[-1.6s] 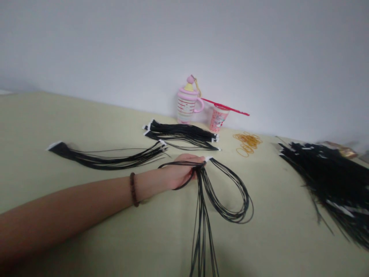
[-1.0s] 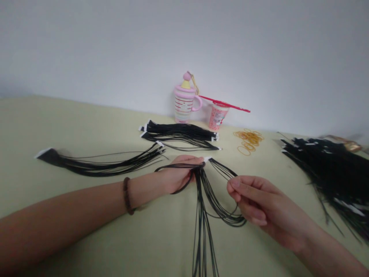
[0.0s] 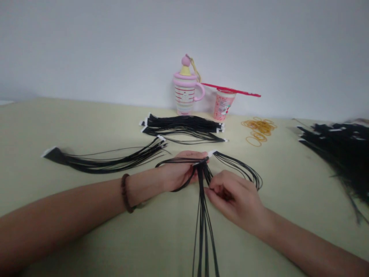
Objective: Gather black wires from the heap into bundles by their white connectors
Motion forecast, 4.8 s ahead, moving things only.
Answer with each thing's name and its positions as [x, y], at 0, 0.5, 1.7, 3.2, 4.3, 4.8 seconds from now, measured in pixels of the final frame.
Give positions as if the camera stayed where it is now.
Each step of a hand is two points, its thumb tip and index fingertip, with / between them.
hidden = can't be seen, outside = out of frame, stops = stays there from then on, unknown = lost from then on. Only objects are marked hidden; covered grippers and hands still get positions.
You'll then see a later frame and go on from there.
looped black wire bundle with white connector: [202, 169] [204, 172] [205, 174] [209, 174] [210, 176] [212, 182]
left hand: [208, 154]/[206, 159] [213, 160]/[210, 164] [215, 160]/[212, 163] [215, 158]/[213, 166] [216, 161]/[213, 169] [219, 165]/[211, 174]
right hand: [211, 193]/[214, 196] [211, 191]/[209, 186] [218, 188]/[212, 183] [228, 174]/[234, 186] [228, 173]/[236, 185] [225, 176]/[222, 179]

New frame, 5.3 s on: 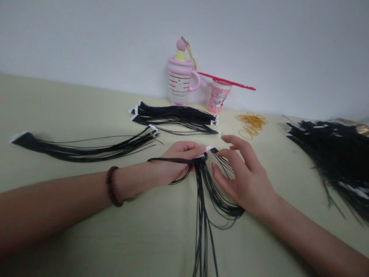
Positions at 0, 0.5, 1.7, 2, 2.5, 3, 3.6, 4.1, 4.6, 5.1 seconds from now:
looped black wire bundle with white connector: [201, 164] [191, 151] [197, 161] [197, 159] stops
left hand: [209, 150]/[206, 157] [199, 142]/[197, 141] [207, 148]/[204, 154] [205, 145]/[202, 152] [205, 144]/[201, 151] [203, 144]/[202, 147] stops
right hand: [218, 169]/[217, 162] [216, 182]/[213, 183] [213, 173]/[207, 169] [289, 113]/[286, 116] [227, 162]/[231, 175] [232, 172]/[239, 184] stops

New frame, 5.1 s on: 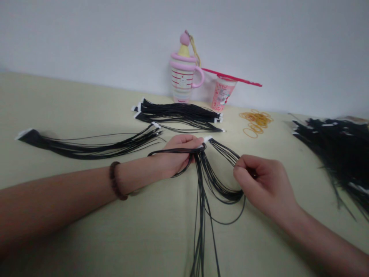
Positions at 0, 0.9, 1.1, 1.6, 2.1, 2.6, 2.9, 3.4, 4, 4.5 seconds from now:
looped black wire bundle with white connector: [199, 155] [200, 155] [200, 156] [200, 156] [200, 156] [200, 156] [200, 156] [200, 156] [201, 157] [204, 164]
left hand: [207, 141]/[204, 147] [208, 141]/[205, 148] [207, 141]/[204, 148] [208, 141]/[205, 148] [209, 141]/[206, 147] [208, 141]/[206, 148] [208, 141]/[204, 149] [208, 140]/[204, 149] [209, 142]/[204, 151] [211, 146]/[205, 156]
right hand: [237, 170]/[244, 184] [238, 171]/[244, 184] [236, 172]/[243, 184] [235, 174]/[240, 187] [238, 173]/[242, 185] [239, 172]/[242, 184] [239, 171]/[244, 184] [240, 171]/[245, 183] [233, 171]/[236, 180] [225, 168]/[227, 173]

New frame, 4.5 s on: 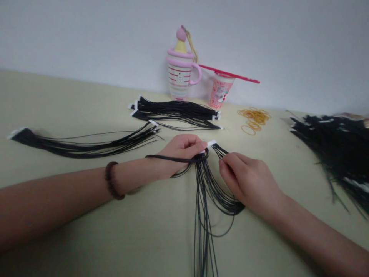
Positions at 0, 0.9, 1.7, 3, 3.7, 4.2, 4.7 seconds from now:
looped black wire bundle with white connector: [202, 162] [204, 168] [205, 172] [197, 155] [201, 161] [202, 159] [201, 156]
left hand: [208, 143]/[203, 153] [213, 150]/[203, 160] [214, 156]/[205, 163] [206, 140]/[199, 147] [211, 146]/[211, 154] [211, 144]/[209, 151] [207, 144]/[207, 148]
right hand: [222, 164]/[224, 170] [220, 167]/[216, 171] [217, 165]/[215, 169] [203, 174]/[203, 165] [211, 168]/[205, 166] [223, 160]/[218, 155] unknown

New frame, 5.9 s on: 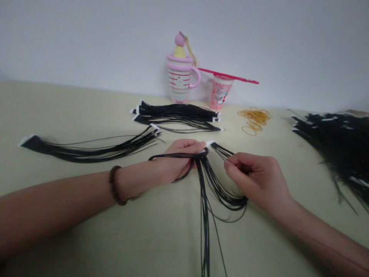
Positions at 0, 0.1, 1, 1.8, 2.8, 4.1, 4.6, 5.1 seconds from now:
looped black wire bundle with white connector: [202, 160] [202, 160] [206, 170] [192, 147] stops
left hand: [209, 145]/[208, 151] [209, 144]/[207, 151] [215, 154]/[207, 164] [199, 136]/[197, 139] [198, 133]/[195, 138] stops
right hand: [228, 166]/[229, 176] [228, 167]/[230, 177] [224, 167]/[225, 171] [235, 160]/[234, 160] [211, 181]/[208, 179] unknown

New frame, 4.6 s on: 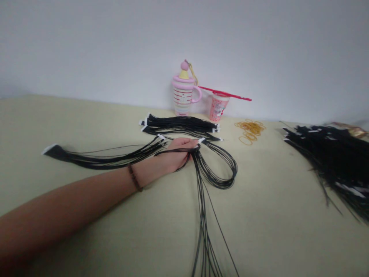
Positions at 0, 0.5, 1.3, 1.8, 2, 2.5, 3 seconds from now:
looped black wire bundle with white connector: [195, 155] [196, 155] [199, 156] [198, 157] [198, 157] [200, 160] [200, 161]

